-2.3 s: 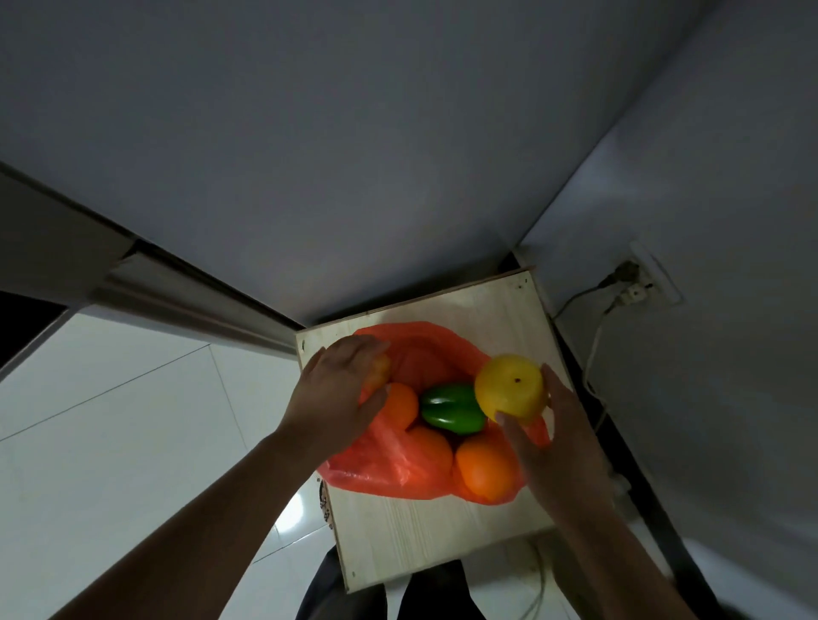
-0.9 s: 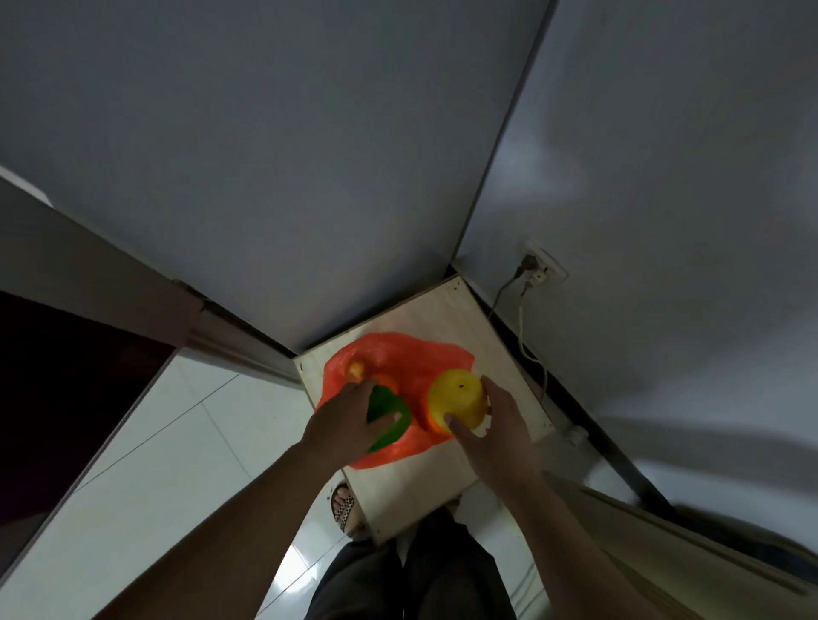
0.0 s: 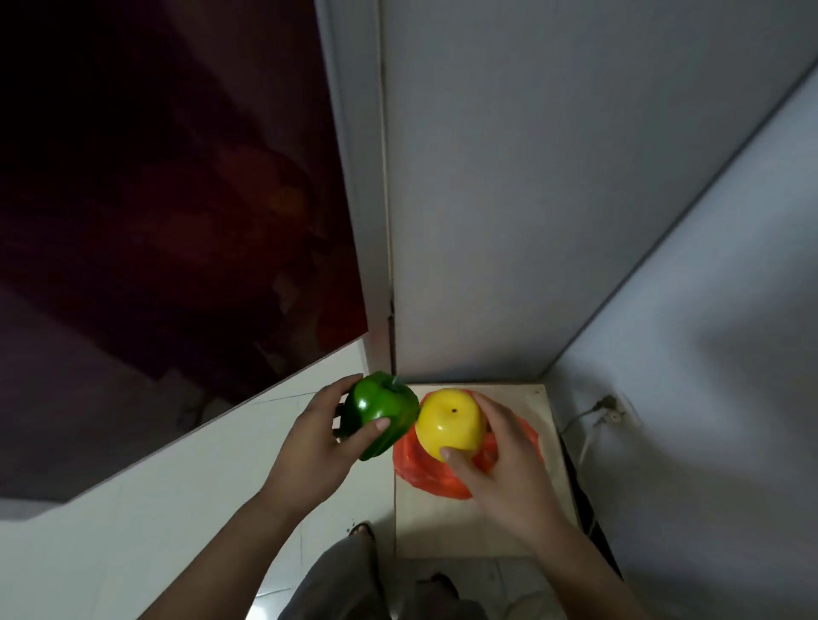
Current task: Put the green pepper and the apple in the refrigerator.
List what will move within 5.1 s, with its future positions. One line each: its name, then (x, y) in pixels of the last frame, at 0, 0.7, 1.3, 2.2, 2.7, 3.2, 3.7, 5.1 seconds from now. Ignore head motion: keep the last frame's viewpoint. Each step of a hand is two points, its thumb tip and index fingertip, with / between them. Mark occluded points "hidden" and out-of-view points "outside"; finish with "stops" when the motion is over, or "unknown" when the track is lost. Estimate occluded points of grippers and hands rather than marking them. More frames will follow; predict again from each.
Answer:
green bell pepper: (380, 412) outside outside outside outside (24, 82) (200, 37) outside
yellow apple: (450, 424) (259, 575) outside outside outside (55, 115) (204, 71) outside
left hand: (385, 423)/(368, 374) outside/(103, 608) outside outside outside (13, 93)/(36, 58) (188, 52)/(214, 11) outside
right hand: (444, 450)/(467, 393) (260, 612)/(254, 517) outside outside outside (36, 122)/(80, 101) (191, 80)/(223, 56) outside

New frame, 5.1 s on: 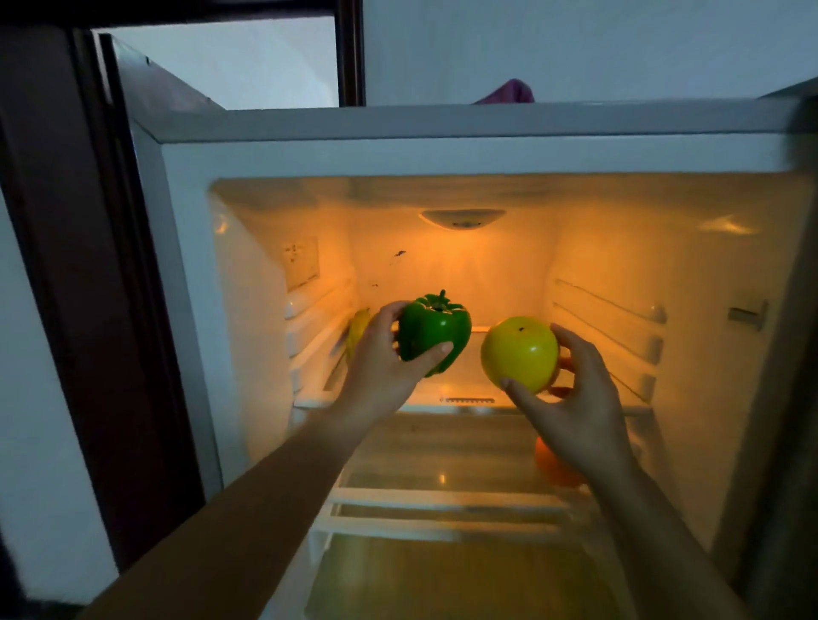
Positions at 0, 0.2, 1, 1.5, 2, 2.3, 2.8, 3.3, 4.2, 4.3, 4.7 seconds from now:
green bell pepper: (435, 332) (431, 346) (404, 333) (399, 334) stops
yellow apple: (520, 354) (519, 345) (498, 338) (500, 350) (525, 478) (511, 527) (507, 526) (434, 479) (384, 444) (382, 440) (379, 430)
orange: (557, 460) (557, 460) (557, 460) (557, 460) (557, 460) (557, 460) (557, 460) (563, 455) (518, 449) stops
left hand: (448, 344)/(416, 301) (445, 355)/(416, 310) (416, 329)/(388, 308) (419, 322)/(391, 292) (451, 471)/(446, 430) (527, 538)/(508, 487) (496, 527)/(484, 481) (442, 500)/(419, 445) (397, 466)/(363, 417) (397, 460)/(362, 416) (393, 448)/(357, 417)
right hand: (503, 385)/(547, 324) (503, 371)/(548, 315) (484, 362)/(522, 311) (485, 380)/(523, 321) (516, 520)/(548, 444) (502, 566)/(527, 493) (500, 578)/(521, 490) (533, 478)/(573, 433) (499, 461)/(530, 424) (493, 462)/(523, 426) (496, 467)/(526, 428)

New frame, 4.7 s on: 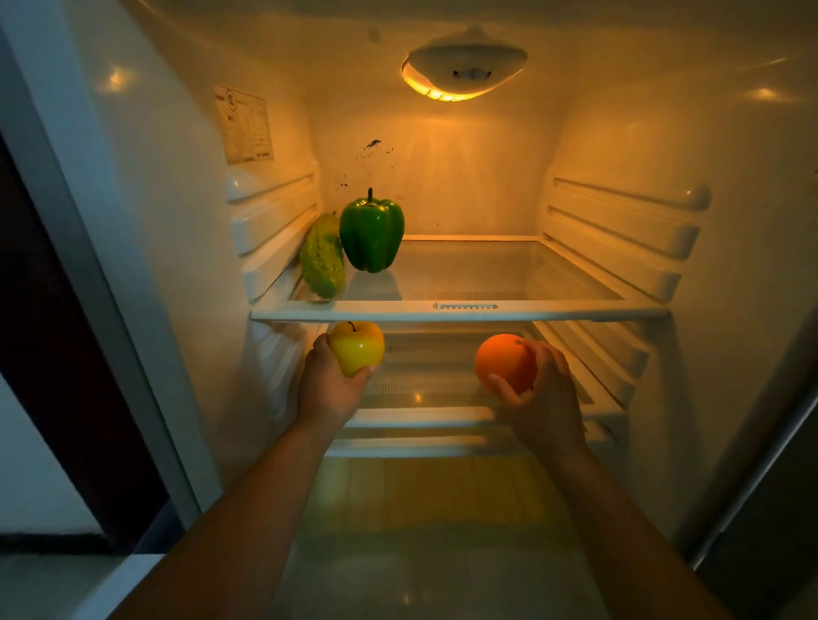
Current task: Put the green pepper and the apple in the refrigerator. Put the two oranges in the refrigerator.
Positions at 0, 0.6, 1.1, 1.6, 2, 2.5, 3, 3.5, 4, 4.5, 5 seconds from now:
yellow apple: (357, 346) (355, 347) (364, 347) (469, 352) (491, 347) (496, 352) (496, 352) hidden hidden hidden hidden
orange: (506, 364) (543, 359) (549, 355) (560, 355) (560, 355) (560, 355) (560, 355) hidden hidden hidden hidden
left hand: (374, 365)/(330, 334) (374, 366)/(334, 335) (380, 365)/(344, 335) (482, 375)/(449, 333) (509, 376)/(475, 331) (481, 430)/(458, 380) outside outside unknown
right hand: (490, 380)/(523, 338) (526, 370)/(561, 336) (536, 367)/(569, 333) (551, 393)/(583, 355) (567, 406)/(590, 364) (545, 478)/(571, 437) outside unknown

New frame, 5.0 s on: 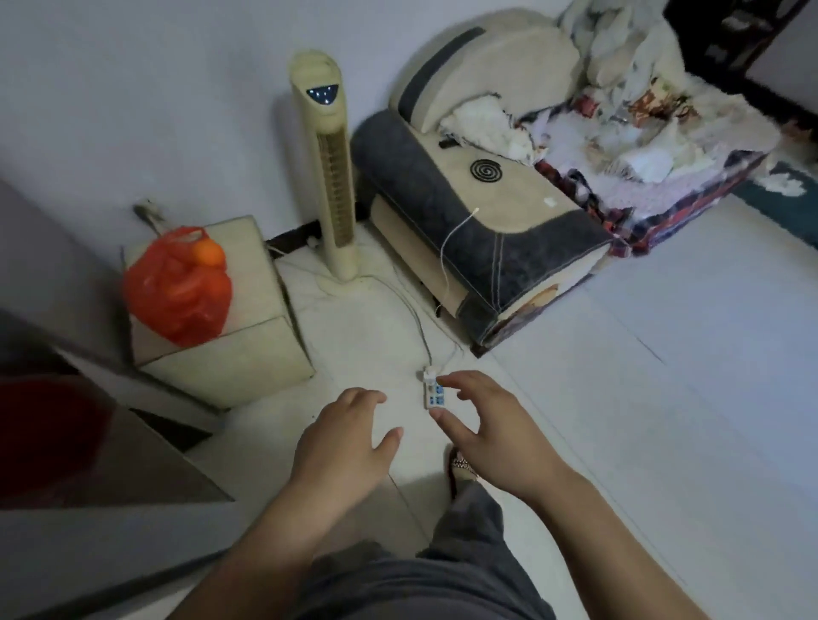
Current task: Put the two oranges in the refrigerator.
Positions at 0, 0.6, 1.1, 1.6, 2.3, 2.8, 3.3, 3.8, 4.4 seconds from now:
small orange: hidden (176, 295) (176, 295) (176, 295) (176, 289) (113, 230) (68, 183) (208, 286) outside
large orange: (207, 254) (207, 254) (207, 254) (207, 254) (204, 250) (155, 182) (92, 134) (178, 232) (379, 552)
left hand: (402, 417)/(390, 382) (291, 248)/(265, 244) (130, 219)/(123, 227) (145, 252)/(140, 257) (183, 283)/(165, 282) (117, 224)/(85, 226) (69, 172)/(31, 190) (199, 265)/(180, 319) (435, 618)/outside
right hand: (428, 405)/(430, 374) (320, 217)/(310, 204) (196, 179)/(192, 172) (190, 229)/(183, 223) (185, 244)/(186, 244) (146, 186)/(127, 156) (111, 128)/(58, 116) (213, 221)/(133, 226) (413, 516)/(355, 609)

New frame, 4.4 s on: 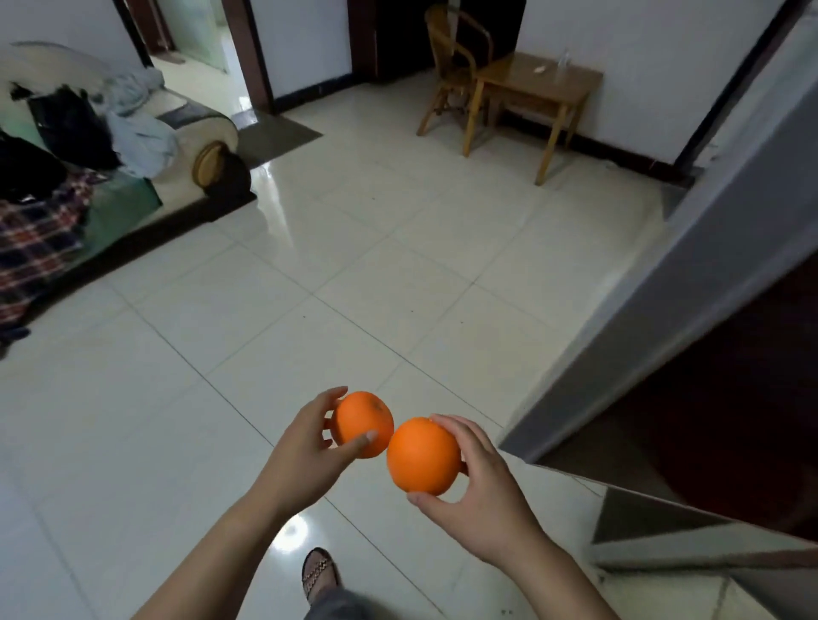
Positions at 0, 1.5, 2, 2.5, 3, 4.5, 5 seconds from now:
small orange: (362, 424) (630, 164) (815, 179) outside outside outside outside
large orange: (424, 456) (658, 183) outside outside outside outside outside
left hand: (373, 429)/(346, 381) (637, 156)/(645, 150) outside outside outside outside outside
right hand: (407, 491)/(433, 413) (633, 182)/(681, 164) (791, 196)/outside outside outside outside outside

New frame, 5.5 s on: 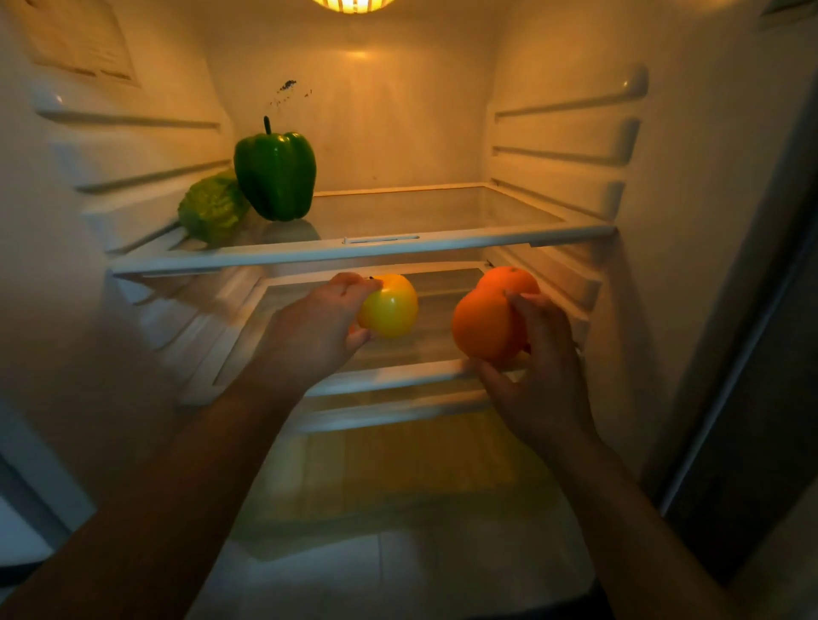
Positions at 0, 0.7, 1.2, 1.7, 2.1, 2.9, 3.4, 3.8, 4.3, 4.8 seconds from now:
yellow apple: (389, 306) (386, 300) (359, 296) stops
large orange: (489, 325) (491, 325) (469, 323) (457, 321) (440, 320) (452, 319) (493, 317) (507, 311) stops
orange: (509, 286) (509, 286) (509, 286) (509, 286) (498, 295) (489, 281) stops
left hand: (375, 335)/(379, 276) (384, 327)/(403, 278) (419, 332)/(419, 278) (460, 324)/(452, 286) (445, 324)/(433, 286) (457, 321)/(441, 286) (479, 305)/(476, 288) (466, 321)/(464, 292) (439, 336)/(439, 306) (374, 326)/(372, 292)
right hand: (473, 362)/(511, 292) (477, 362)/(508, 294) (456, 347)/(481, 293) (475, 336)/(501, 288) (490, 329)/(490, 281) (497, 350)/(504, 285) (505, 349)/(504, 287) (500, 345)/(518, 284) (487, 330)/(507, 273) (502, 333)/(503, 288)

